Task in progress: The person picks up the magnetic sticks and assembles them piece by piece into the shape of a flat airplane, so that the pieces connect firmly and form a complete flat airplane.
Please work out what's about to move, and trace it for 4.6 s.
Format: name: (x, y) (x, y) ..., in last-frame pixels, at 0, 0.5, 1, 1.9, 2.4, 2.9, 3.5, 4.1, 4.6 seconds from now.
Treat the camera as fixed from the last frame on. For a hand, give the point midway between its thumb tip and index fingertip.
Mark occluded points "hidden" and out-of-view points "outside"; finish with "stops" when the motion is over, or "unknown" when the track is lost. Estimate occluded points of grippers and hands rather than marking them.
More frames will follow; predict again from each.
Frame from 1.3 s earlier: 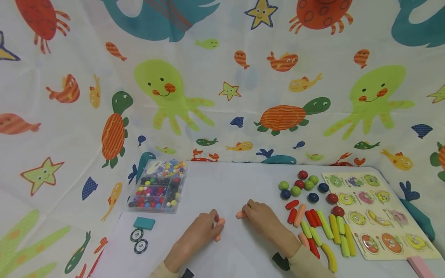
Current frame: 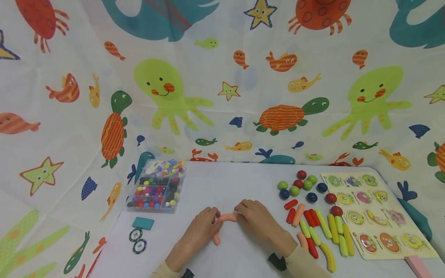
short red magnetic stick: (291, 204) (291, 204) (289, 205) (270, 202) (241, 213) (234, 214) stops
left hand: (217, 222) (214, 221) (214, 219) (213, 220) (212, 221) (212, 219) (213, 222) (215, 233) (211, 235)
right hand: (233, 216) (279, 204) (286, 206) (267, 206) (238, 215) (231, 217) (247, 212) (282, 218) (280, 220)

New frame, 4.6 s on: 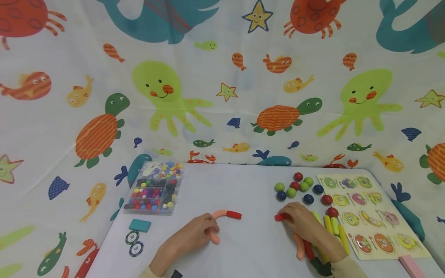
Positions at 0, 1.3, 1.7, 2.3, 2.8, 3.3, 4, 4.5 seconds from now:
short red magnetic stick: (281, 217) (234, 234) (233, 235) (237, 231) (238, 229) (235, 236) stops
left hand: (211, 235) (217, 237) (217, 237) (218, 238) (218, 237) (217, 237) (216, 238) (216, 219)
right hand: (278, 220) (229, 238) (228, 238) (230, 234) (229, 234) (231, 239) (227, 241) (236, 229)

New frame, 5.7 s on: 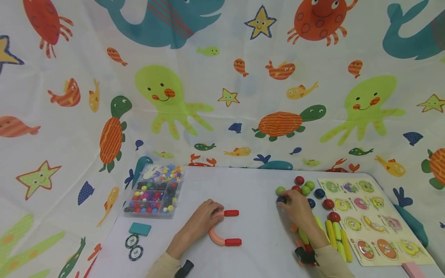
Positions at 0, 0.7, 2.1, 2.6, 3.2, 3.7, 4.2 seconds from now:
dark blue magnetic ball: (282, 201) (257, 207) (239, 213) stops
dark blue magnetic ball: (311, 203) (311, 203) (311, 203) (309, 203) (310, 201) (282, 209) (247, 236)
left hand: (220, 215) (216, 216) (218, 221) (226, 240) (224, 247) stops
right hand: (277, 200) (251, 208) (274, 195) (307, 197) (304, 201) (276, 210) (240, 238)

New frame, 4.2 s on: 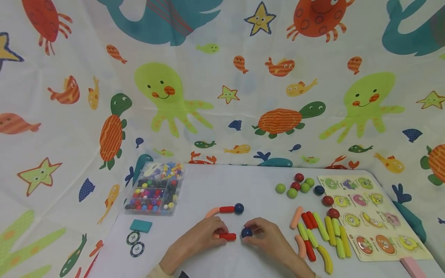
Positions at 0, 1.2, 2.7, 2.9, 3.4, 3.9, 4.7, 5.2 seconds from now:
short red magnetic stick: (228, 236) (227, 241) (223, 242) (223, 242) (223, 242) (222, 242) (223, 244) (223, 246)
dark blue magnetic ball: (247, 232) (241, 241) (236, 242) (236, 242) (236, 242) (236, 242) stops
short red magnetic stick: (307, 220) (307, 220) (305, 216) (304, 216) (302, 207) (262, 202) (237, 202) (236, 204)
left hand: (224, 241) (219, 222) (210, 217) (210, 217) (212, 216) (217, 214) (220, 216) (219, 218)
right hand: (240, 234) (248, 232) (301, 221) (300, 220) (295, 210) (258, 199) (234, 199) (236, 200)

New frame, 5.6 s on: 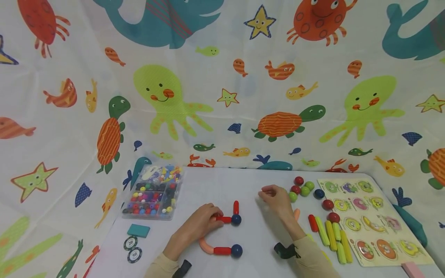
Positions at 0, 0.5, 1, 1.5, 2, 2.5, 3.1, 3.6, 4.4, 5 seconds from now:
green magnetic ball: (280, 192) (280, 192) (279, 193) (278, 191) (253, 192) (238, 195) stops
left hand: (219, 222) (224, 217) (229, 211) (232, 215) stops
right hand: (257, 192) (278, 184) (277, 191) (275, 191) (250, 193) (235, 195) (233, 196) (237, 195) (274, 191) (317, 206)

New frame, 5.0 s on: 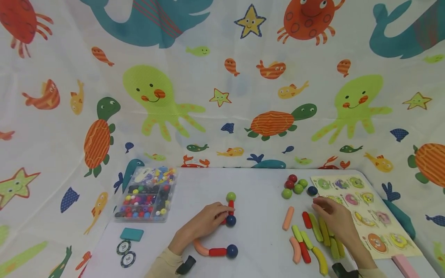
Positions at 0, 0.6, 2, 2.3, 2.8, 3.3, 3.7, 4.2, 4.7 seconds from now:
curved pink magnetic stick: hidden hidden (198, 231) (198, 231) (198, 231) (201, 228) (203, 226) (205, 224) (200, 222)
short red magnetic stick: (220, 221) (220, 221) (220, 221) (220, 221) (220, 221) (219, 221) (218, 223) (216, 222) (211, 222)
curved pink magnetic stick: (296, 249) (296, 250) (281, 234) (271, 214) (253, 195) (241, 193) (238, 194) (237, 194) (233, 194)
left hand: (227, 216) (227, 215) (221, 207) (220, 205) (224, 203) (227, 205) (225, 208) (208, 226) (203, 226)
right hand: (310, 203) (293, 242) (276, 236) (265, 212) (247, 195) (236, 194) (233, 194) (231, 194) (227, 193)

